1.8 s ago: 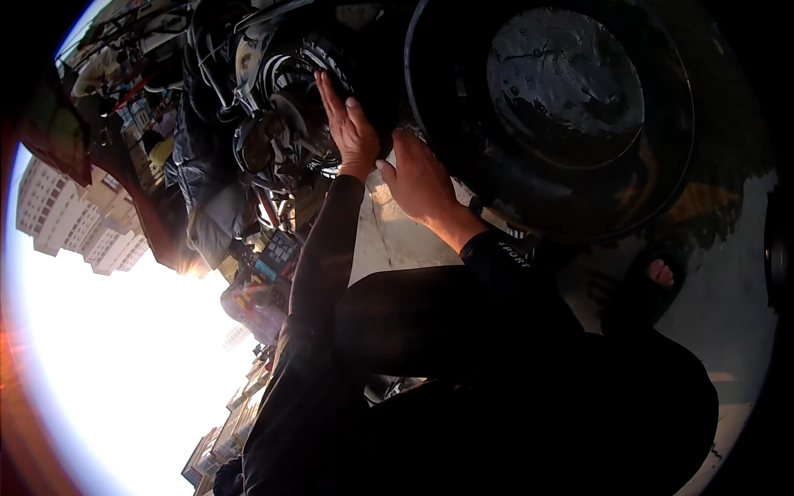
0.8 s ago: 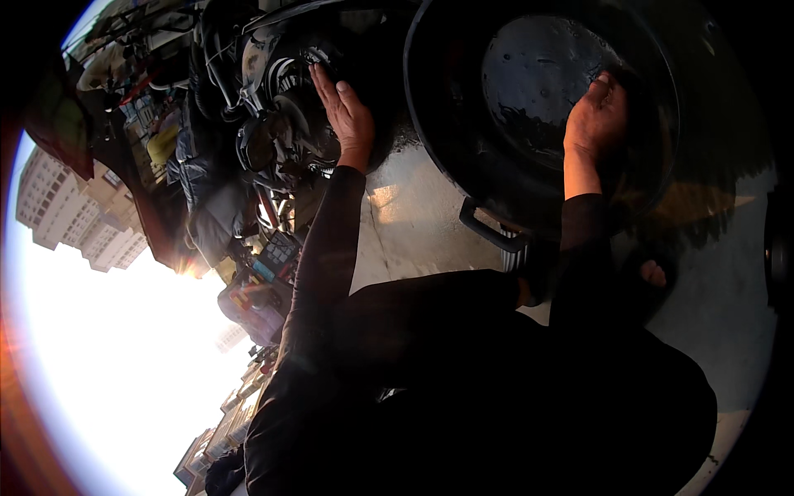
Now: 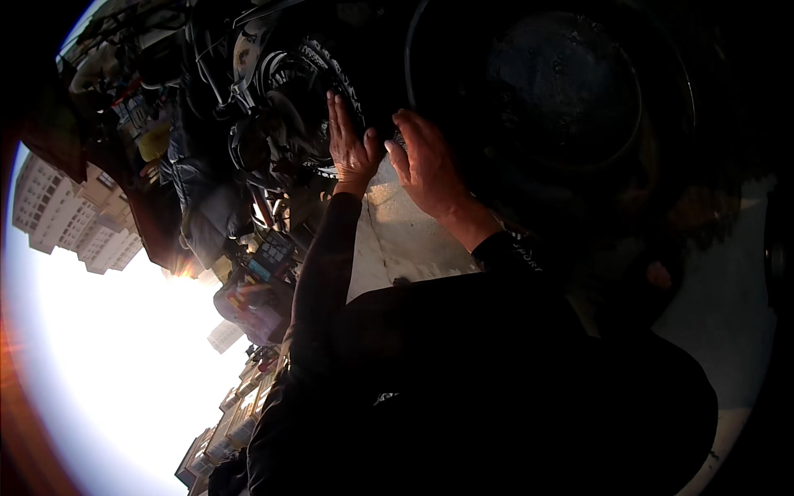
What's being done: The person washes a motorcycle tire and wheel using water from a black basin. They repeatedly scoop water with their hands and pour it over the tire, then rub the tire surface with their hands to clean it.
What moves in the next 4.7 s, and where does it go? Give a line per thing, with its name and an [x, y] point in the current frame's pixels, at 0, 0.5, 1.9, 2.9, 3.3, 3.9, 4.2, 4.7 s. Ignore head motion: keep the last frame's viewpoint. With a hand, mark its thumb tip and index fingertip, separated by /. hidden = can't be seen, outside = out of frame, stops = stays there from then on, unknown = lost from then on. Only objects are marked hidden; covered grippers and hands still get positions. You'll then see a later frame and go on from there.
left hand: [373, 124]/[337, 95] [375, 134]/[344, 104] [374, 133]/[343, 104] [375, 134]/[343, 104] [375, 135]/[342, 105] [326, 52]/[294, 46] [349, 83]/[312, 69] [367, 116]/[332, 87]
right hand: [390, 143]/[399, 112] [532, 110]/[562, 75] [529, 113]/[558, 71] [529, 113]/[560, 72] [531, 116]/[560, 73] [528, 117]/[555, 73] [527, 115]/[555, 74] [581, 58]/[598, 55]

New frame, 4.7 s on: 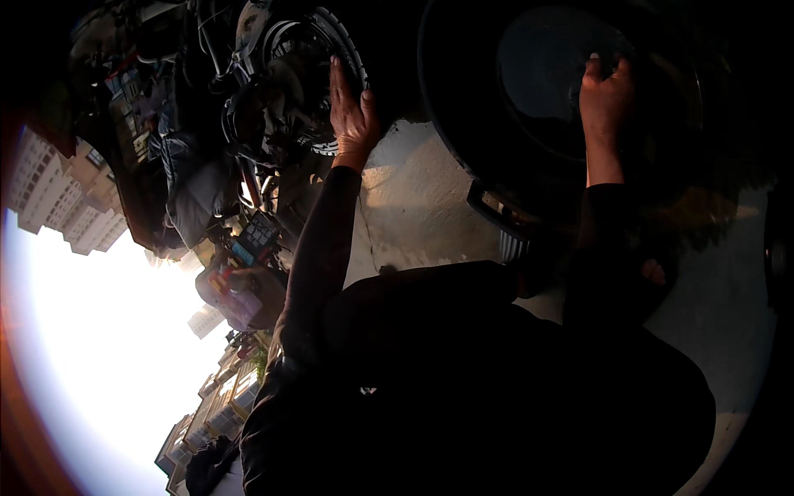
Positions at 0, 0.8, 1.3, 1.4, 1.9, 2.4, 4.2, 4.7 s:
right hand: [591, 55]/[607, 55] [318, 107]/[342, 57] [334, 132]/[342, 78] [344, 117]/[344, 75] [563, 33]/[575, 32] [332, 30]/[337, 11] [393, 194]/[403, 194] [509, 109]/[526, 102]

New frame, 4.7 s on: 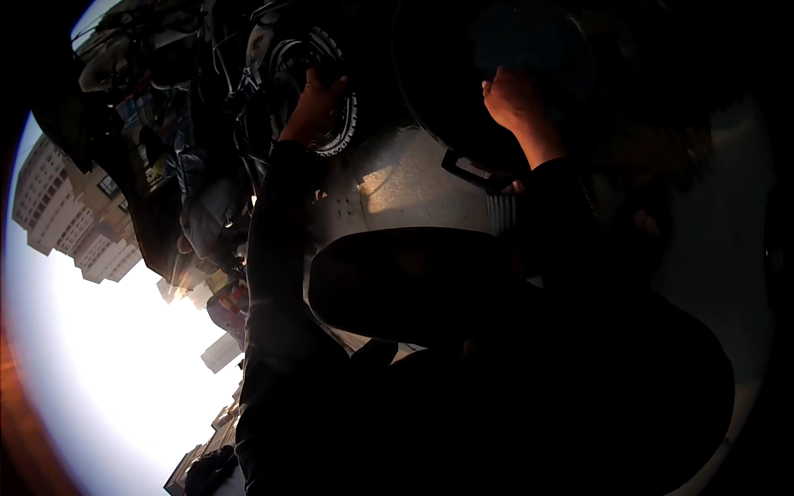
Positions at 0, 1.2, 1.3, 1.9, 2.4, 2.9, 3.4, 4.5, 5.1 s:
black motorcycle rear wheel: [318, 84] [329, 82] [332, 80] [334, 77] [322, 72] [322, 71] [327, 75] stops
left hand: [345, 86]/[328, 64] [344, 40]/[337, 54] [344, 38]/[340, 52] [353, 37]/[336, 59] [366, 111]/[345, 100] [356, 135]/[343, 120] [360, 140]/[346, 124] [361, 136]/[347, 117] [357, 141]/[345, 125]
right hand: [483, 90]/[500, 85] [519, 118]/[533, 95] [519, 119]/[534, 95] [521, 117]/[536, 97] [509, 117]/[530, 94] [518, 74]/[537, 72] [448, 20]/[417, 31] [547, 34]/[524, 38] [393, 157]/[383, 134]

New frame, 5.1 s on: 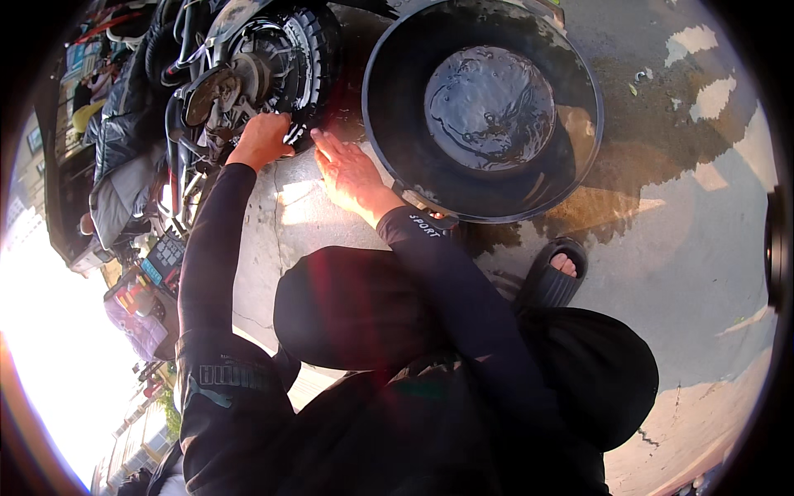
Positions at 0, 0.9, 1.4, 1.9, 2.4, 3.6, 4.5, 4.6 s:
black motorcycle rear wheel: [283, 74] [286, 73] [292, 65] [290, 73] [292, 75] [281, 94] [296, 88] [292, 91]
left hand: [289, 151]/[280, 131] [300, 146]/[289, 126] [294, 148]/[286, 126] [293, 147]/[285, 125] [292, 149]/[283, 129] [372, 58]/[321, 53] [310, 132]/[277, 128] [355, 122]/[311, 109]
right hand: [325, 175]/[320, 149] [459, 155]/[480, 134] [456, 158]/[488, 132] [452, 154]/[489, 132] [451, 155]/[488, 131] [470, 157]/[507, 132] stops

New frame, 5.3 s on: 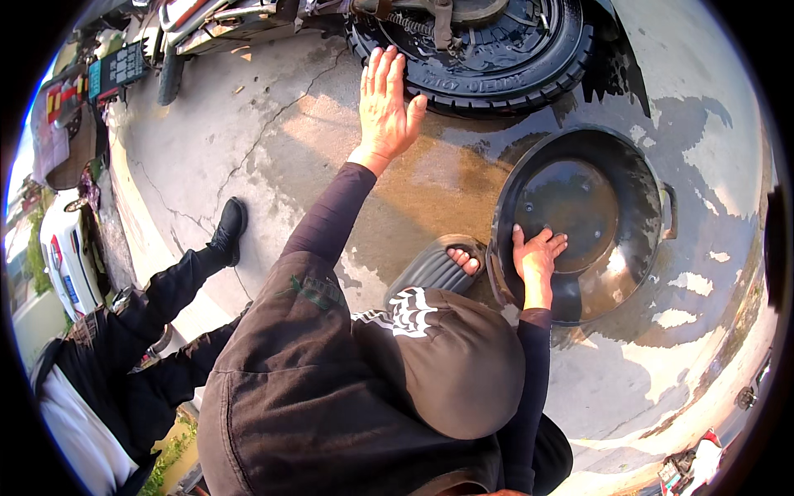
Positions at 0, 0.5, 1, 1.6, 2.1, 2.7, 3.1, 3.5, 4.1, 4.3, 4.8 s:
left hand: [430, 97]/[401, 55] [412, 74]/[384, 41] stops

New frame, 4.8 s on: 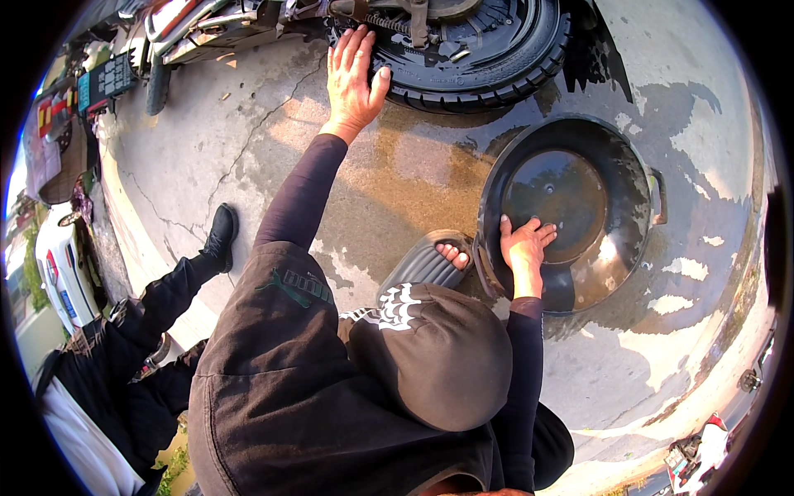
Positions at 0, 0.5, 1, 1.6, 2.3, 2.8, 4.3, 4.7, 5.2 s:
black motorcycle rear wheel: [454, 42] [452, 42] [452, 41] [449, 35] [453, 33] [447, 39] [484, 29] [455, 7] outside
left hand: [389, 68]/[374, 32] [391, 69]/[374, 33] [388, 68]/[373, 33] [489, 123]/[473, 68] [478, 114]/[466, 64] [404, 110]/[412, 70] [515, 52]/[509, 12] [458, 66]/[462, 26] [432, 78]/[435, 36]

